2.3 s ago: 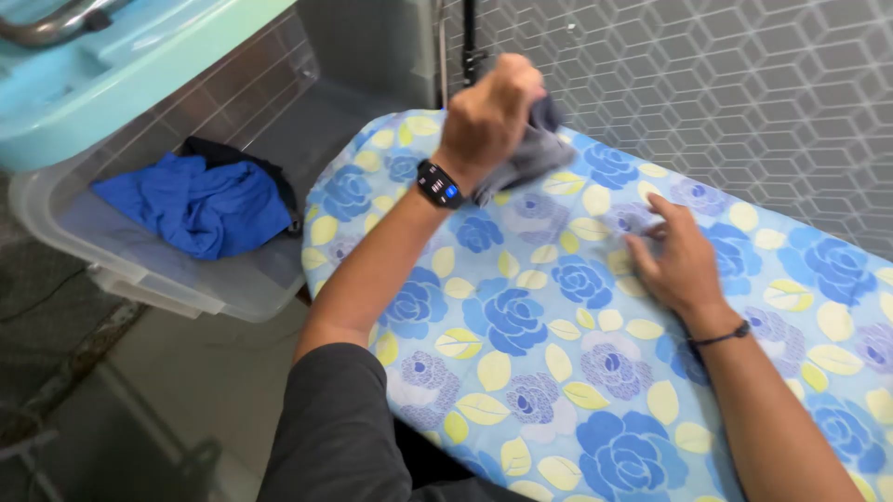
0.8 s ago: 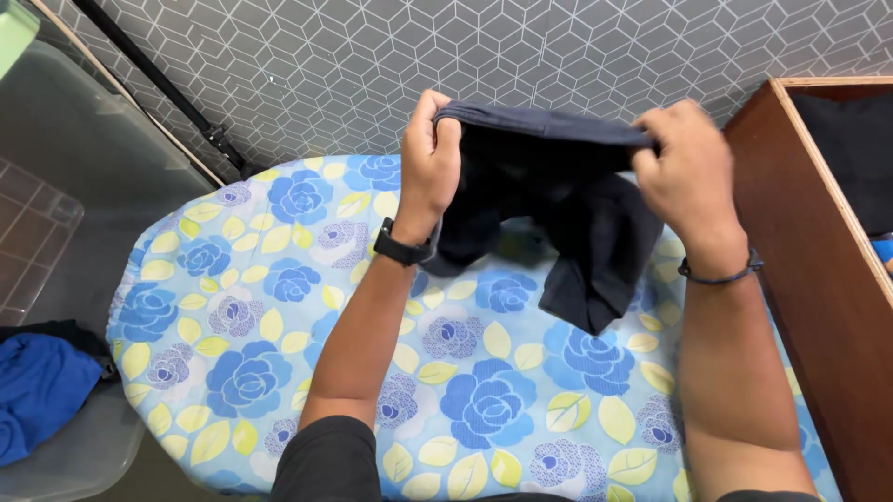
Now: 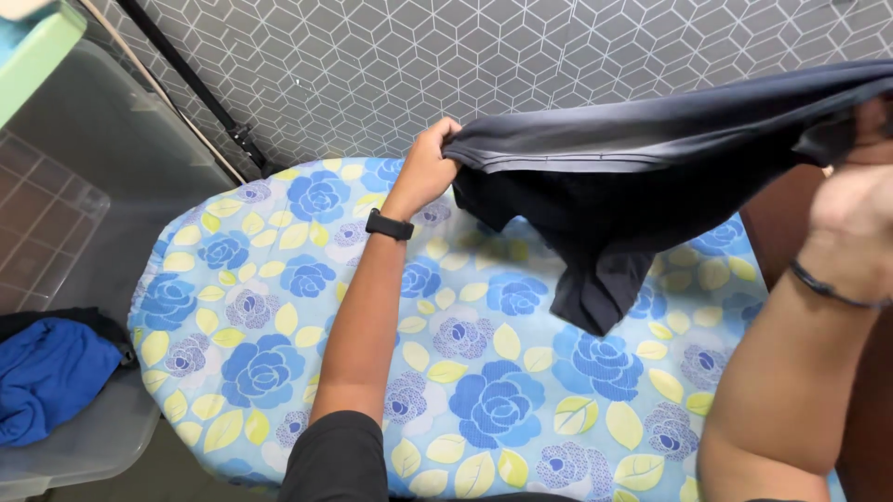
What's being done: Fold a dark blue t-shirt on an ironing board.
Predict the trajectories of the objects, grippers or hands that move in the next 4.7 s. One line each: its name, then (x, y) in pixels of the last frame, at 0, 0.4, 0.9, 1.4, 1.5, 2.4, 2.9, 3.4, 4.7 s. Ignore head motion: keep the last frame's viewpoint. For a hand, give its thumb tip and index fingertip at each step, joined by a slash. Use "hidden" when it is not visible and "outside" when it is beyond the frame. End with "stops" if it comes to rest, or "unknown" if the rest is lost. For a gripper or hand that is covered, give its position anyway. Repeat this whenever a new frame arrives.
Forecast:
dark blue t-shirt: (614, 188) (585, 176) (617, 201) (641, 204) (641, 204) (633, 217) (585, 209) (619, 198) (549, 179)
left hand: (465, 151)/(464, 142) (494, 162)/(490, 147) (583, 247)/(594, 215) (573, 217)/(575, 162) (568, 225)/(577, 178) (605, 199)/(600, 121) (534, 137)/(515, 104) (539, 139)/(532, 112) (313, 146)/(320, 109)
right hand: outside (563, 206)/(545, 196) (543, 234)/(541, 214) (589, 196)/(603, 150) (594, 216)/(605, 182) (579, 212)/(598, 164) (551, 186)/(561, 126) (548, 148)/(551, 122) (794, 95)/(761, 73)

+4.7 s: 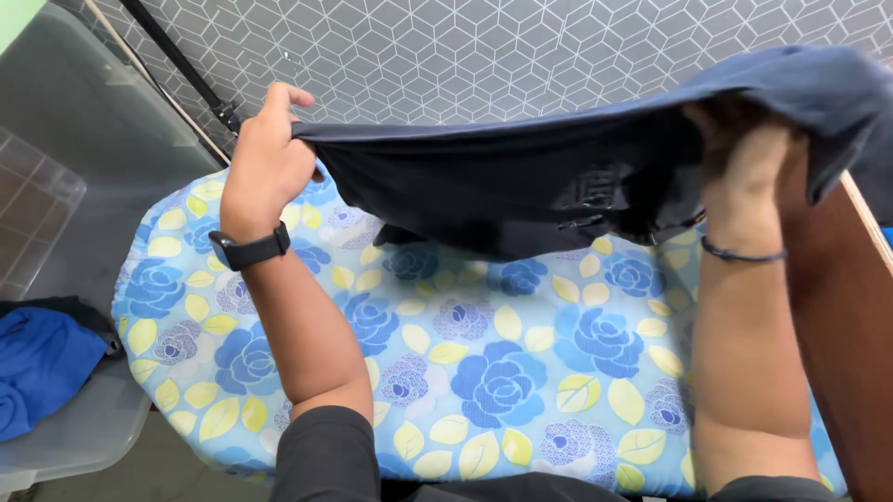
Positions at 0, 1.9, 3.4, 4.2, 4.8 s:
dark blue t-shirt: (544, 174) (454, 417) (498, 283) (503, 284) (502, 312)
left hand: (301, 141)/(308, 103) (111, 224)/(97, 207) (316, 146)/(307, 159) (322, 349)/(303, 316) (308, 275)/(292, 263)
right hand: (785, 88)/(752, 66) (838, 116)/(826, 108) (642, 113)/(657, 112) (672, 367)/(705, 346) (688, 271)/(713, 248)

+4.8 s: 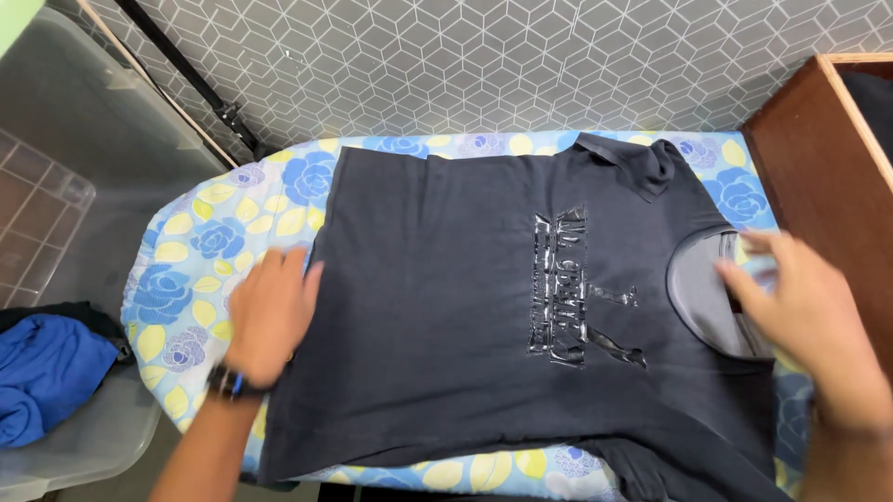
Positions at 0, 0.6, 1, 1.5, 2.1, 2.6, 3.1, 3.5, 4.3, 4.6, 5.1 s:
dark blue t-shirt: (519, 307) (515, 295) (510, 289) (503, 293) stops
left hand: (319, 269)/(303, 256) (360, 135)/(341, 133) (333, 122)/(312, 121) (491, 173)/(470, 163) (500, 199)/(492, 164) (529, 225)/(527, 182) (529, 224)/(528, 182) (460, 190)/(454, 157) (515, 169)/(524, 153) (533, 166)/(531, 150) (537, 169)/(535, 149)
right hand: (722, 269)/(750, 243) (651, 142)/(675, 126) (665, 130)/(688, 123) (534, 189)/(526, 183) (641, 168)/(655, 140) (571, 201)/(568, 168) (565, 192)/(566, 158) (625, 178)/(637, 144) (639, 169)/(658, 141) (640, 164)/(680, 140) (642, 142)/(662, 125)

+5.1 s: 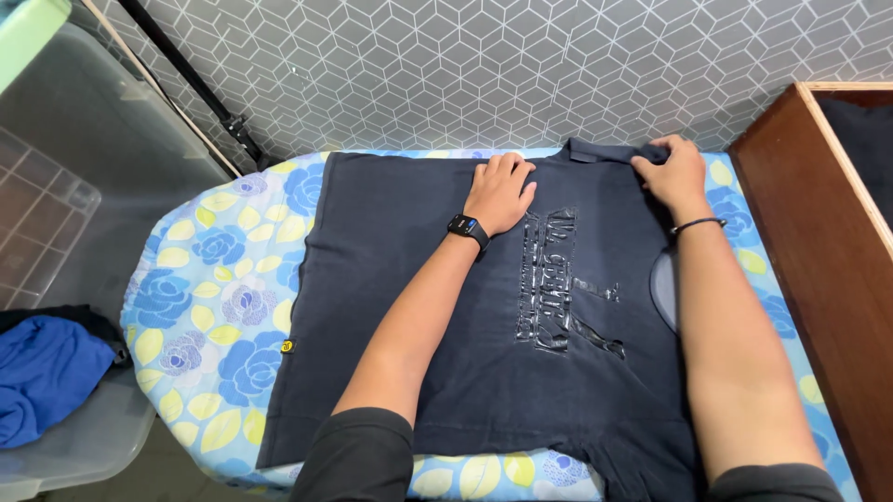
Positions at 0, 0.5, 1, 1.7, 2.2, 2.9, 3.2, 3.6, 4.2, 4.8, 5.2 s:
dark blue t-shirt: (500, 307) (501, 309) (500, 310) (498, 313) (507, 312) (508, 313) (505, 305) (506, 308) (510, 311) (511, 343) (509, 354)
left hand: (533, 189)/(532, 170) (535, 190)/(534, 171) (535, 190)/(534, 171) (503, 178)/(515, 165) (371, 168)/(374, 155) (350, 157)/(355, 150) (352, 162)/(356, 141) (398, 166)/(404, 154) (381, 172)/(390, 160) (341, 256)/(339, 260) (315, 286)/(322, 278)
right hand: (633, 166)/(652, 151) (654, 136)/(656, 138) (639, 166)/(640, 136) (645, 160)/(650, 133) (639, 147)/(645, 138) (664, 134)/(651, 134) (651, 162)/(643, 135) (650, 138)/(649, 142) (687, 139)/(674, 147) (758, 230)/(735, 243) (738, 296)/(721, 307)

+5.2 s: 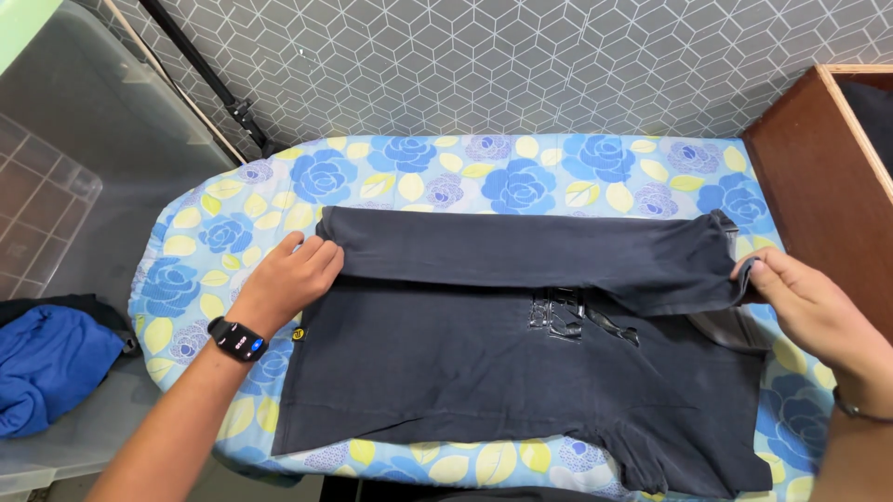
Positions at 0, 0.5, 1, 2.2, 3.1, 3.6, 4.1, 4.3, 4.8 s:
dark blue t-shirt: (519, 329) (520, 335) (522, 329) (523, 244) (512, 223) stops
left hand: (323, 262)/(330, 254) (303, 262)/(308, 258) (403, 216)/(403, 210) (332, 132)/(311, 125) (498, 142)/(489, 133) (424, 153)/(393, 124) (386, 154)/(359, 131) (423, 146)/(421, 126) (505, 147)/(509, 136)
right hand: (755, 269)/(736, 281) (733, 313)/(722, 314) (721, 226)/(729, 208) (724, 136)/(742, 123) (524, 150)/(526, 138) (508, 169)/(519, 131) (533, 178)/(514, 197) outside (741, 402)/(728, 365)

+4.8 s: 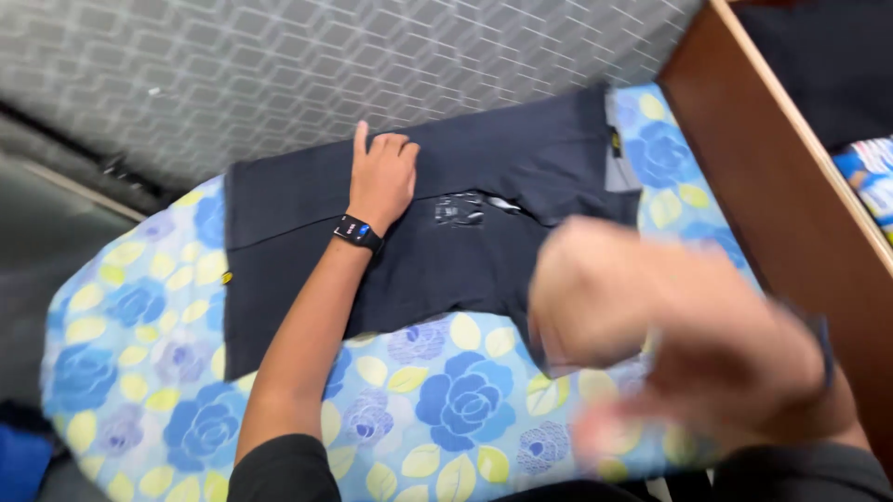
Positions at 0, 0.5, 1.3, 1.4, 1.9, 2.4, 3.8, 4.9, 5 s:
dark blue t-shirt: (440, 230) (431, 234) (431, 233) (431, 233) (434, 231) (433, 234) (420, 251) stops
left hand: (410, 159)/(412, 148) (528, 224)/(526, 191) (522, 166)/(515, 134) (515, 160)/(516, 141) (512, 150)/(496, 124) (474, 133)/(467, 114) (516, 174)/(508, 136) (314, 198)/(307, 168) (284, 203)/(272, 175)
right hand: (597, 402)/(589, 362) (548, 235)/(544, 192) (576, 133)/(579, 121) (580, 137)/(567, 125) (580, 137)/(564, 115) (574, 145)/(568, 108) (521, 141)/(550, 109) (521, 151)/(481, 115) (528, 272)/(509, 219)

